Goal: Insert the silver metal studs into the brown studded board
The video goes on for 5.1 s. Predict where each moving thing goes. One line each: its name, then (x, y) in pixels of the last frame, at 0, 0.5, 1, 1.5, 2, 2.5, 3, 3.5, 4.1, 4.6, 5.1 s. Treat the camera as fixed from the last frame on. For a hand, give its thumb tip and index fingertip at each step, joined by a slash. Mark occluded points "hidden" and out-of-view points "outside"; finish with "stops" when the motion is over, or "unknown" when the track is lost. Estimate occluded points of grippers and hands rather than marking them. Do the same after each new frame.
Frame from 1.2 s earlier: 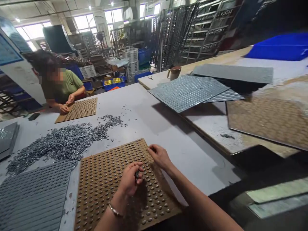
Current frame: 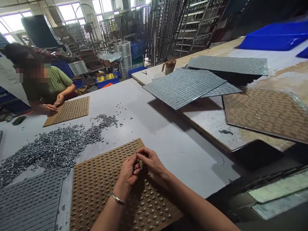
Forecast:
handful of silver metal studs: (134, 167) (131, 168) (129, 172) (132, 169) (131, 173) (138, 173) (134, 176) (135, 178) (137, 187) (133, 181) (133, 179)
left hand: (137, 154)/(137, 156) (133, 158)/(131, 160) (134, 161)/(132, 159) (135, 160)/(135, 159) (135, 163)/(134, 161) (140, 162)/(140, 162) (136, 164)/(136, 165) (139, 167)/(137, 167) (142, 172)/(142, 174) (138, 170)/(135, 171) (136, 166)/(135, 170)
right hand: (137, 155)/(137, 155) (140, 144)/(138, 145) (137, 153)/(135, 154) (141, 148)/(140, 150) (141, 146)/(140, 144) (144, 155)/(143, 157) (141, 148)/(140, 150) (142, 163)/(141, 165) (144, 170)/(143, 174) (144, 150)/(143, 152) (143, 150)/(142, 149)

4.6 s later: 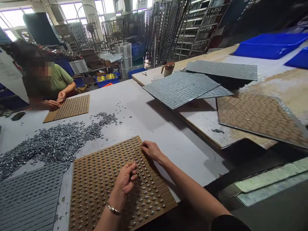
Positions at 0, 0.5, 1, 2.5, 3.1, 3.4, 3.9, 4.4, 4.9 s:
handful of silver metal studs: (131, 174) (132, 172) (136, 171) (135, 174) (134, 174) (134, 174) (134, 175) (137, 177) (135, 174)
left hand: (136, 164)/(134, 165) (135, 160)/(133, 164) (138, 161)/(139, 161) (138, 164)/(135, 165) (137, 163)/(135, 163) (138, 164)/(137, 163) (139, 165)/(137, 163) (142, 167)/(139, 167) (137, 164)/(136, 167)
right hand: (143, 147)/(141, 149) (141, 147)/(140, 145) (145, 151)/(143, 151) (146, 149)/(145, 151) (144, 151)/(143, 153) (144, 151)/(143, 151) (143, 152)/(143, 154) (142, 168)/(141, 169) (146, 153)/(145, 155)

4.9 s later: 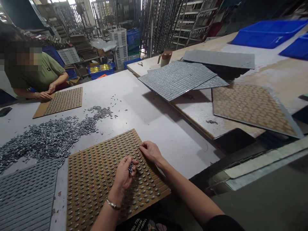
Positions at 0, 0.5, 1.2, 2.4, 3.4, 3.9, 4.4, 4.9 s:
handful of silver metal studs: (130, 167) (130, 169) (135, 174) (128, 170) (131, 174) (139, 180) (134, 177) (132, 177)
left hand: (132, 157)/(132, 160) (134, 157)/(133, 160) (141, 163)/(140, 164) (133, 162)/(132, 160) (136, 164)/(136, 160) (144, 168)/(142, 169) (136, 165)/(135, 168) (136, 166)/(135, 164)
right hand: (141, 146)/(140, 148) (141, 147)/(141, 146) (142, 160)/(143, 163) (143, 149)/(142, 147) (145, 153)/(142, 153) (147, 169)/(145, 170) (148, 152)/(148, 154) (145, 155)/(144, 157)

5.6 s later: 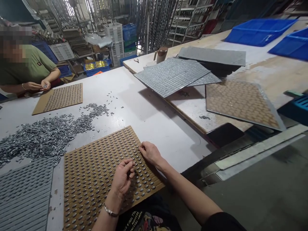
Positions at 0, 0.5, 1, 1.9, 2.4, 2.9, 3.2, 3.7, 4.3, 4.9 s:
handful of silver metal studs: (129, 173) (127, 171) (130, 175) (136, 180) (131, 179) (131, 177) (135, 178) (134, 179) (133, 180) (137, 180)
left hand: (134, 162)/(131, 161) (132, 161)/(130, 160) (135, 163)/(134, 163) (140, 167)/(139, 169) (134, 166)/(133, 170) (135, 166)/(133, 166) (142, 168)/(139, 168) (136, 167)/(136, 171) (137, 168)/(136, 167) (141, 170)/(139, 168)
right hand: (140, 147)/(140, 149) (139, 145)/(139, 147) (140, 152)/(138, 153) (145, 173)/(141, 173) (143, 154)/(142, 155) (144, 154)/(142, 150) (143, 168)/(143, 171) (145, 156)/(145, 159) (145, 155)/(145, 157) (149, 161)/(149, 165)

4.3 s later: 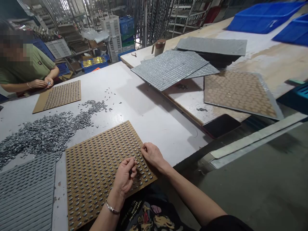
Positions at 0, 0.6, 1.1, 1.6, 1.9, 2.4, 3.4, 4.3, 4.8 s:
handful of silver metal studs: (130, 171) (134, 171) (132, 171) (138, 175) (138, 175) (135, 178) (135, 177) hidden hidden
left hand: (134, 160)/(133, 159) (138, 162)/(137, 160) (132, 158)/(135, 161) (137, 160)/(145, 167) (141, 165)/(141, 172) (137, 166)/(138, 167) (134, 164)/(140, 166) (134, 166)/(138, 163) unknown
right hand: (143, 148)/(143, 150) (146, 153)/(147, 157) (145, 152)/(145, 151) (142, 171)/(140, 171) (145, 167)/(143, 169) (149, 157)/(148, 158) (144, 158)/(142, 160) (137, 175)/(135, 175) (139, 174)/(139, 173)

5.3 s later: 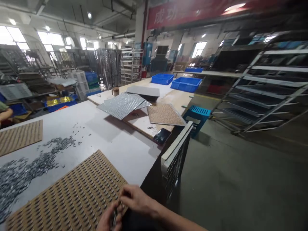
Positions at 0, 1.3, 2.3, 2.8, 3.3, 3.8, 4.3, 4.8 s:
handful of silver metal studs: hidden (119, 220) (117, 222) (115, 215) (120, 218) (117, 222) (118, 222) (123, 221)
right hand: (124, 197)/(122, 198) (122, 207)/(118, 210) (127, 187)/(125, 189) (126, 186)/(125, 186) (129, 190)/(129, 192) (129, 189)/(128, 192) (128, 189)/(128, 190) (128, 205)/(127, 207)

